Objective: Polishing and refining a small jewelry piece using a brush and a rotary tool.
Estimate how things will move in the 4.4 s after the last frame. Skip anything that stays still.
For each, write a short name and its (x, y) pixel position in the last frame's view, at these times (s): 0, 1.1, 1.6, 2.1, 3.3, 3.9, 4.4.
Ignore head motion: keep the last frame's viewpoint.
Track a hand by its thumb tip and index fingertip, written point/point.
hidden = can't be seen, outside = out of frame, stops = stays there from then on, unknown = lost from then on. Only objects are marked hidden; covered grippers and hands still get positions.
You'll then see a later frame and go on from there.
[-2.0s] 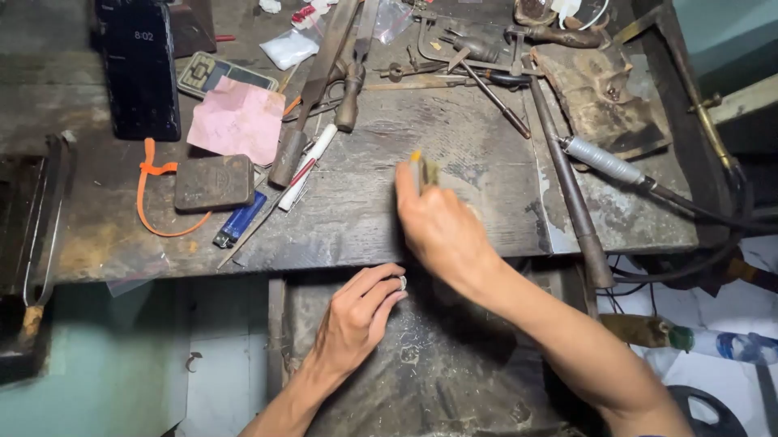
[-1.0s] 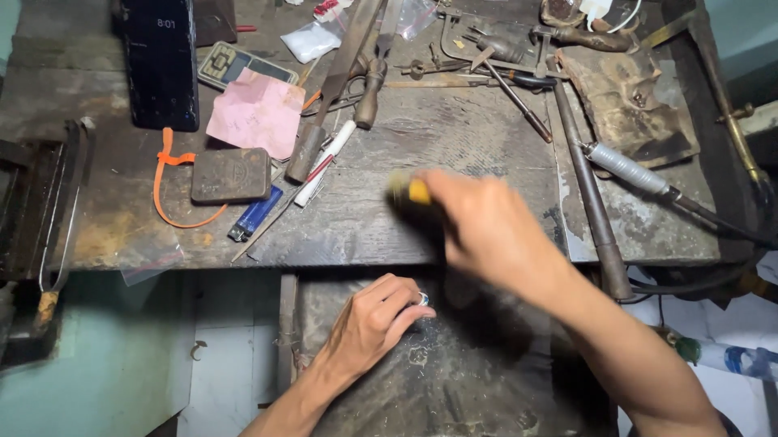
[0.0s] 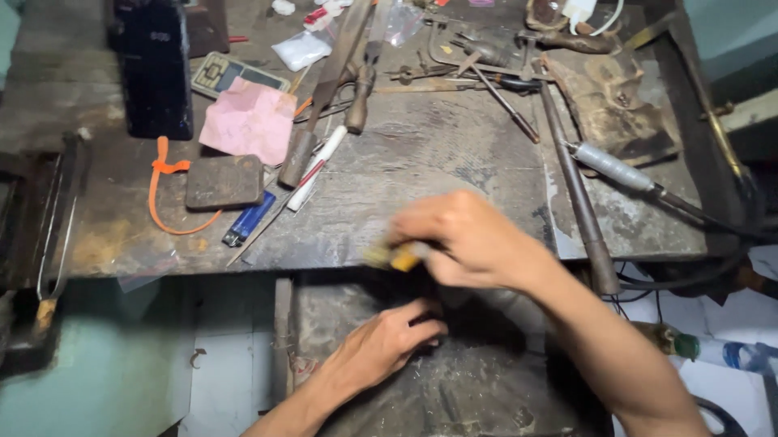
yellow-handled paintbrush: (394, 255) (524, 274) (484, 302) (490, 303) (510, 107) stops
silver ring with blue stone: hidden (410, 302) (435, 322) (449, 331) (465, 191) (458, 195) (448, 188)
silver rotary tool handpiece: (613, 168) (613, 168) (613, 168) (613, 168) (607, 162) (697, 249) (583, 224)
left hand: (432, 341)/(442, 330) (430, 312)/(419, 302) (430, 310)/(444, 316) (458, 336)/(445, 285) (466, 195)/(471, 180) (458, 206)/(464, 190) (459, 191)/(455, 181)
right hand: (416, 250)/(390, 250) (557, 289)/(537, 268) (495, 308)/(505, 295) (506, 317)/(511, 296) (589, 165)/(601, 162) (675, 239)/(724, 255) (555, 226)/(575, 210)

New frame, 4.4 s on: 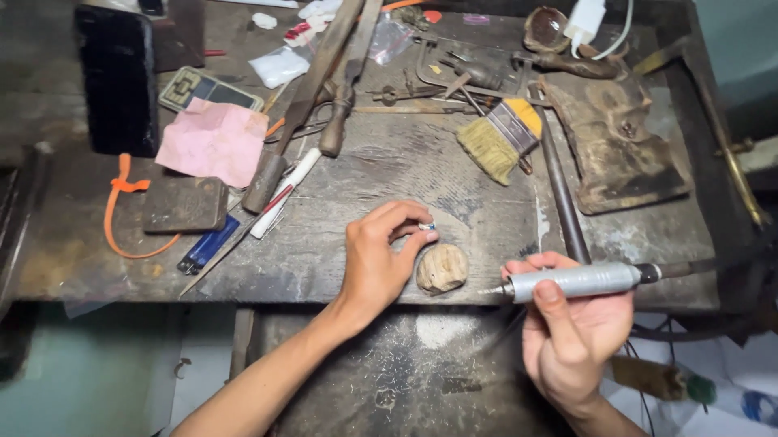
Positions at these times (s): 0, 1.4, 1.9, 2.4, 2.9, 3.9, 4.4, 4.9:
silver ring with blue stone: (427, 226) (428, 230) (428, 230) (428, 230) (428, 230) (452, 243) stops
silver rotary tool handpiece: (574, 282) (577, 265) (552, 245) (546, 247) (556, 245) (548, 262) (541, 263) (541, 266)
white wax stick: (286, 192) (399, 167) (445, 228) (448, 231) (379, 172) (348, 184) stops
left hand: (437, 232)/(433, 221) (414, 174)/(419, 153) (454, 232)/(457, 215) (455, 236)/(456, 217) (398, 192)/(402, 161) (448, 250)/(456, 238) (450, 247)/(448, 246) (450, 245)/(445, 245)
right hand: (540, 283)/(566, 263) (563, 261)/(601, 263) (536, 242)/(580, 241) (530, 243)/(570, 243) (544, 240)/(584, 237) (514, 260)/(574, 253) (517, 263)/(561, 257) (513, 265)/(564, 261)

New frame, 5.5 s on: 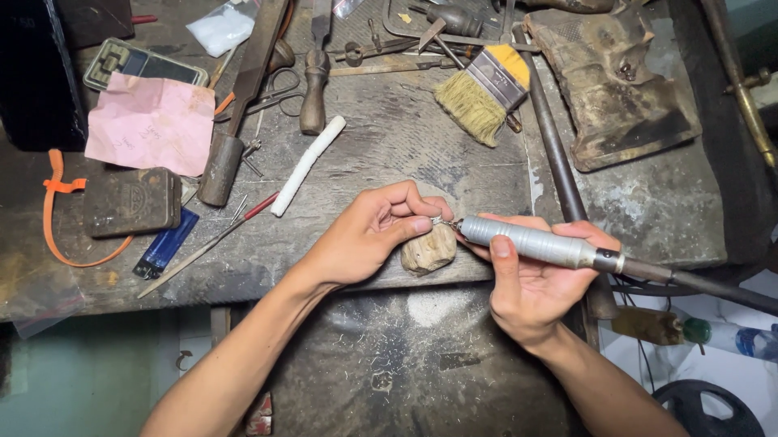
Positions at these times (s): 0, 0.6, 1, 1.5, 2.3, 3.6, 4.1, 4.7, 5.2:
silver ring with blue stone: (436, 221) (436, 222) (435, 222) (436, 222) (437, 223) (423, 190) (423, 190) (423, 190) (446, 220)
silver rotary tool handpiece: (529, 243) (528, 244) (527, 244) (528, 243) (525, 243) (549, 240) (540, 251) (551, 240) (539, 233)
white wax stick: (305, 164) (305, 164) (305, 164) (305, 164) (305, 164) (316, 155) (433, 224) (322, 157) (322, 157)
left hand: (430, 223)/(417, 226) (432, 224)/(426, 226) (432, 224)/(427, 225) (431, 222)/(423, 228) (432, 222)/(427, 227) (333, 169)/(301, 145) (426, 228)/(434, 214) (403, 200)/(408, 169) (425, 217)/(446, 212)
right hand: (500, 242)/(553, 235) (496, 244)/(556, 234) (492, 242)/(551, 232) (491, 241)/(554, 232) (482, 242)/(553, 227) (519, 235)/(582, 232) (507, 250)/(568, 240) (522, 239)/(583, 237) (515, 230)/(568, 223)

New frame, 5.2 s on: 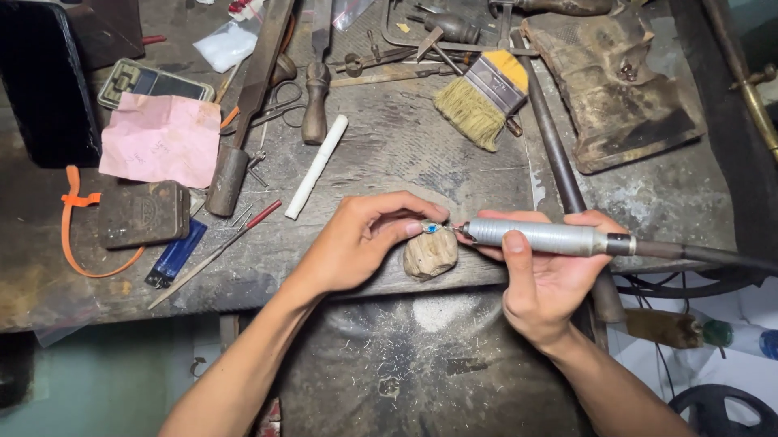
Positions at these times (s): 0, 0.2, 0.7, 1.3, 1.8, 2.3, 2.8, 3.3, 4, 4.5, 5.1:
silver rotary tool handpiece: (535, 237) (531, 239) (528, 244) (523, 241) (522, 236) (522, 238) (523, 237) (523, 237) (524, 235) (516, 231) (541, 252)
left hand: (422, 223)/(443, 218) (430, 230)/(428, 231) (431, 231)/(436, 223) (429, 227)/(423, 233) (429, 226)/(420, 232) (430, 227)/(421, 233) (429, 226)/(422, 233) (429, 226)/(421, 234) (429, 227)/(421, 234) (430, 228)/(422, 233) (426, 227)/(428, 227)
right hand: (510, 234)/(562, 226) (504, 237)/(559, 228) (499, 242)/(554, 238) (496, 242)/(550, 234) (476, 234)/(493, 218) (474, 237)/(490, 219) (475, 237)/(488, 221) (472, 237)/(487, 220) (469, 237)/(487, 219) (462, 234)/(480, 212) (489, 245)/(508, 225)

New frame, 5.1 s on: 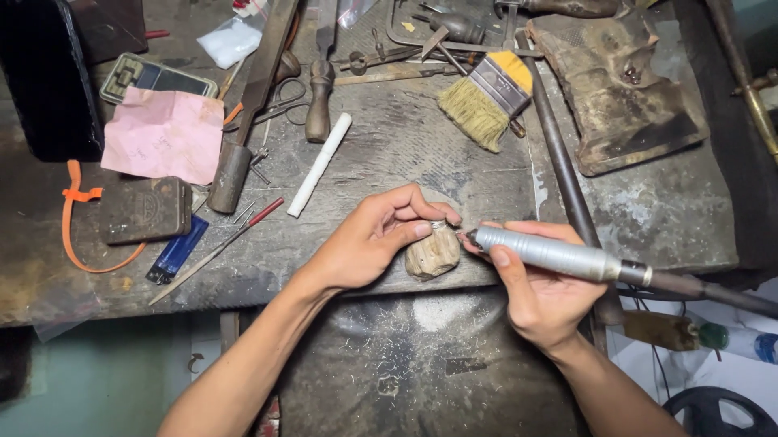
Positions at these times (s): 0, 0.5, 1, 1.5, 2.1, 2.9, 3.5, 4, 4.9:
silver ring with blue stone: (438, 225) (417, 212) (394, 199) (390, 200) (390, 200) (435, 226) (441, 225) stops
silver rotary tool handpiece: (546, 254) (543, 248) (554, 247) (541, 251) (521, 260) (546, 244) (535, 250) stops
white wax stick: (320, 164) (320, 164) (320, 164) (321, 161) (433, 223) (334, 161) stops
left hand: (431, 227)/(433, 227) (414, 215)/(429, 201) (406, 216)/(381, 222) (322, 175)/(314, 164) (424, 234)/(436, 225) (430, 232)/(443, 209) (432, 229)/(437, 224) (436, 229)/(441, 223) (439, 230)/(441, 228)
right hand: (494, 246)/(514, 226) (500, 250)/(514, 222) (518, 244)/(524, 225) (504, 245)/(510, 222) (480, 258)/(488, 234) (511, 241)/(524, 213) (495, 242)/(509, 226) (501, 242)/(513, 224) (491, 239)/(508, 221)

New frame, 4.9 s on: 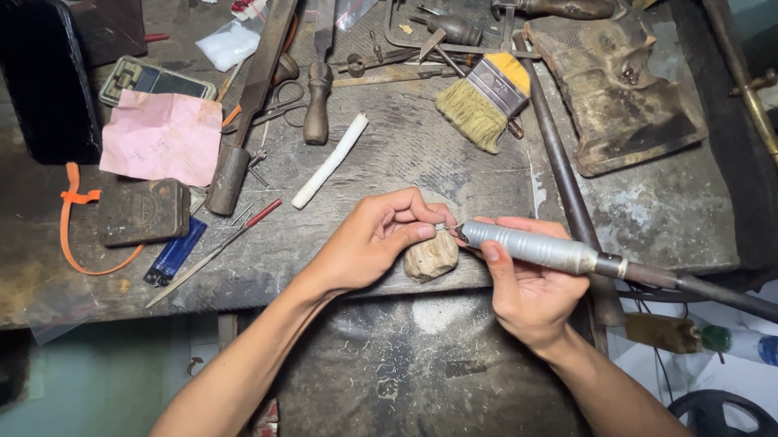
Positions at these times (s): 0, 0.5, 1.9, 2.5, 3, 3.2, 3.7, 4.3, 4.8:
silver ring with blue stone: (440, 227) (440, 228) (440, 227) (439, 228) (439, 227) (440, 227) (440, 223) (406, 200) (399, 205)
silver rotary tool handpiece: (530, 246) (527, 250) (524, 256) (522, 258) (523, 256) (524, 258) (547, 250) (542, 243) (531, 241)
white wax stick: (332, 161) (332, 161) (332, 161) (332, 161) (332, 161) (332, 161) (332, 161) (332, 161) (396, 188)
left hand: (437, 230)/(439, 228) (436, 231)/(438, 229) (435, 230)/(440, 228) (434, 230)/(438, 228) (436, 229)/(440, 227) (435, 229)/(438, 229) (434, 224)/(439, 225) (412, 212)/(415, 192) (387, 207)/(389, 176)
right hand: (489, 239)/(506, 221) (480, 241)/(504, 228) (469, 246)/(498, 232) (466, 248)/(499, 233) (464, 247)/(497, 234) (472, 250)/(496, 233) (508, 245)/(526, 220) (506, 241)/(524, 217) (495, 241)/(510, 220)

